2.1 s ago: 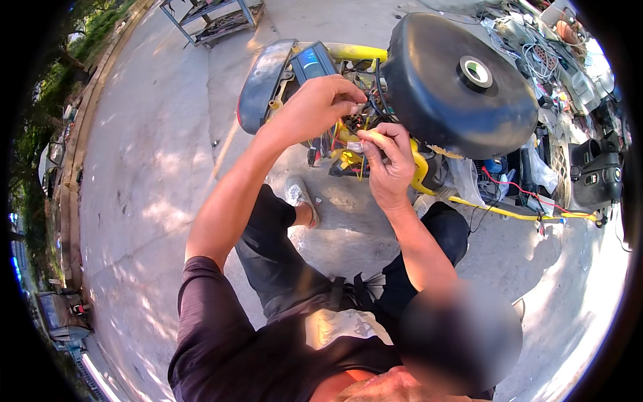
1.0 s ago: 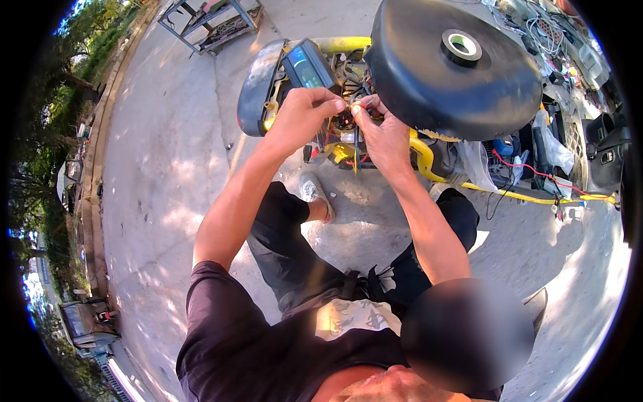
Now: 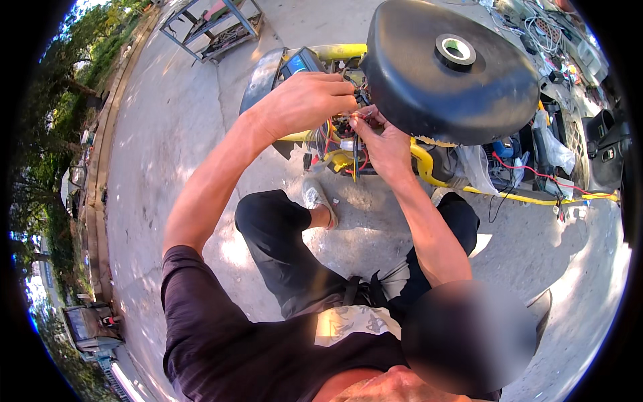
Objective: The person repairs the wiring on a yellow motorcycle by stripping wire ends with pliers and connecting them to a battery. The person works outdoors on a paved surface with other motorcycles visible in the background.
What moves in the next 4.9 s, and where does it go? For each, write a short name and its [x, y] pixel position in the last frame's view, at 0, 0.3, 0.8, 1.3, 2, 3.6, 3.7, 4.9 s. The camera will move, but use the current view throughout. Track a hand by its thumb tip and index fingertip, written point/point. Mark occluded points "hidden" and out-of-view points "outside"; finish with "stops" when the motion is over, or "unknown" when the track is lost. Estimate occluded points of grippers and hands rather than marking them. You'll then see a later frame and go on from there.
left hand: [335, 111]/[347, 105] [342, 113]/[332, 110] [331, 110]/[346, 105] [348, 112]/[333, 108] [338, 109]/[345, 103] [345, 114]/[341, 116] [344, 116]/[340, 112] [345, 120]/[341, 111]

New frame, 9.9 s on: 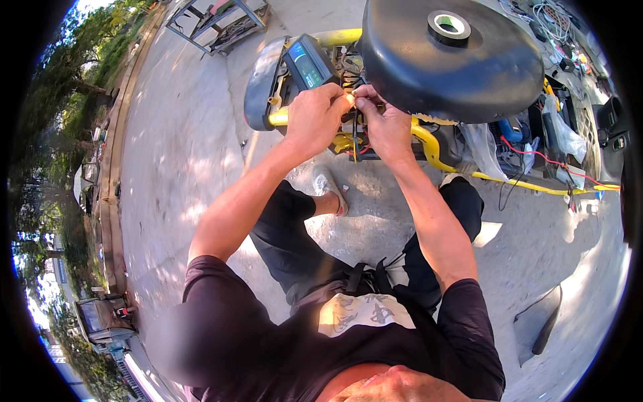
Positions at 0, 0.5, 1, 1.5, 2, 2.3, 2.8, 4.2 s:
left hand: [350, 98]/[343, 102] [344, 105]/[343, 93] [344, 102]/[341, 101] [353, 96]/[359, 87] [352, 92]/[350, 94] [356, 90]/[357, 92] [356, 87]/[359, 90] [356, 84]/[347, 99]
right hand: [356, 100]/[355, 94] [359, 98]/[357, 94] [358, 100]/[357, 94] [362, 98]/[357, 99] [360, 102]/[363, 98] [354, 99]/[368, 105] [359, 97]/[366, 102] [351, 98]/[363, 93]

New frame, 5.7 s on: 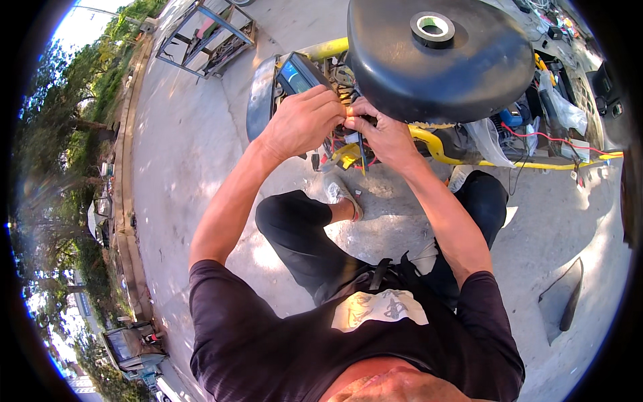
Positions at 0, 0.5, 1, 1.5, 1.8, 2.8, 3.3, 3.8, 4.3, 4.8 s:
left hand: [337, 121]/[342, 110] [334, 117]/[333, 117] [336, 122]/[335, 112] [339, 128]/[338, 109] [335, 125]/[337, 118] [341, 125]/[338, 121] [336, 129]/[339, 113] [343, 119]/[342, 133] [333, 129]/[337, 122] [334, 109]/[330, 112]

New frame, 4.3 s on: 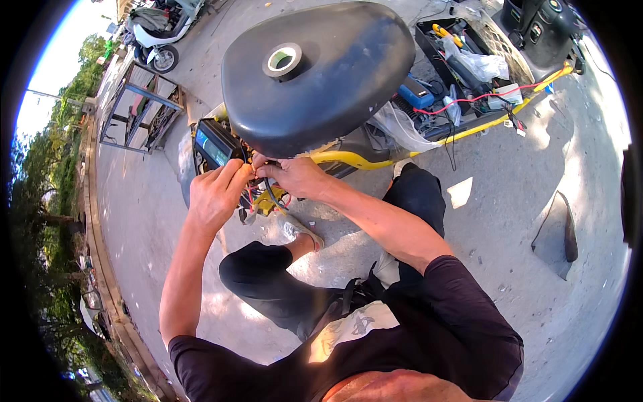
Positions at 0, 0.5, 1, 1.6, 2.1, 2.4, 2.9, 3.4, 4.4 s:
multicolored wire bundle: [253, 175] [253, 169] [258, 167] [254, 163] [259, 162] [259, 159] [255, 173] stops
crumpled white plastic bag: [480, 66] [480, 66] [480, 66] [480, 66] [480, 66] [480, 66] [480, 66] [477, 63] [495, 44]
left hand: [246, 180]/[246, 174] [242, 161]/[241, 164] [242, 148]/[244, 150] [241, 149]/[240, 146] [247, 147]/[245, 141] [248, 143]/[245, 135] [222, 164]/[217, 154] [217, 257]/[209, 252] [214, 246]/[209, 245]
right hand: [259, 173]/[259, 172] [262, 175]/[260, 165] [394, 195]/[408, 210] [382, 379]/[425, 388] [384, 368]/[419, 383] [351, 391]/outside [433, 191]/[447, 210] [483, 69]/[485, 55] [490, 59]/[499, 53]

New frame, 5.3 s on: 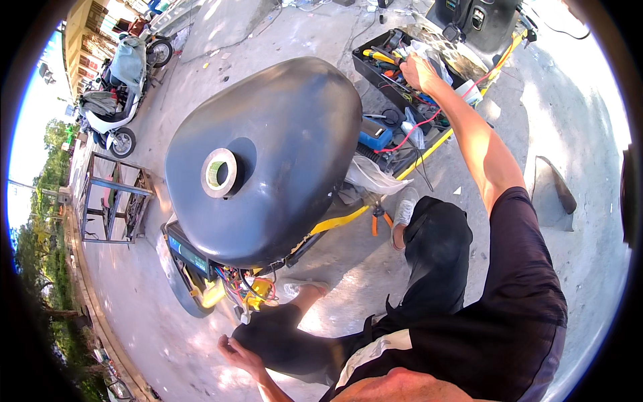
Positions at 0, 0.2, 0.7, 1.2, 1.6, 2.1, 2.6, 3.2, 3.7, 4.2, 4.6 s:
multicolored wire bundle: [236, 279] [236, 279] [236, 279] [237, 255] [240, 254] [239, 248] [247, 255] [245, 260] [236, 250] [239, 255] [240, 256]
dark-handled needle-nose pliers: [402, 60] [410, 43] [480, 125] [304, 318] [260, 300] [254, 288] [272, 286] [298, 265] [267, 281] [263, 286] [264, 288]
left hand: [228, 339]/[224, 337] [231, 341]/[226, 338] [214, 318]/[210, 313] [231, 241]/[232, 233] [243, 248]/[241, 235] [248, 251]/[237, 233] [250, 251]/[241, 239] [245, 256]/[241, 248] [234, 239]/[238, 235] stops
right hand: [402, 62]/[409, 68] [409, 40]/[409, 44] [486, 129]/[467, 116] [310, 326]/[312, 326] [265, 306]/[267, 306] [255, 292]/[259, 293] [267, 290]/[284, 291] [296, 283]/[322, 273] [272, 278]/[283, 291] [268, 279]/[272, 296] [267, 281]/[269, 295]

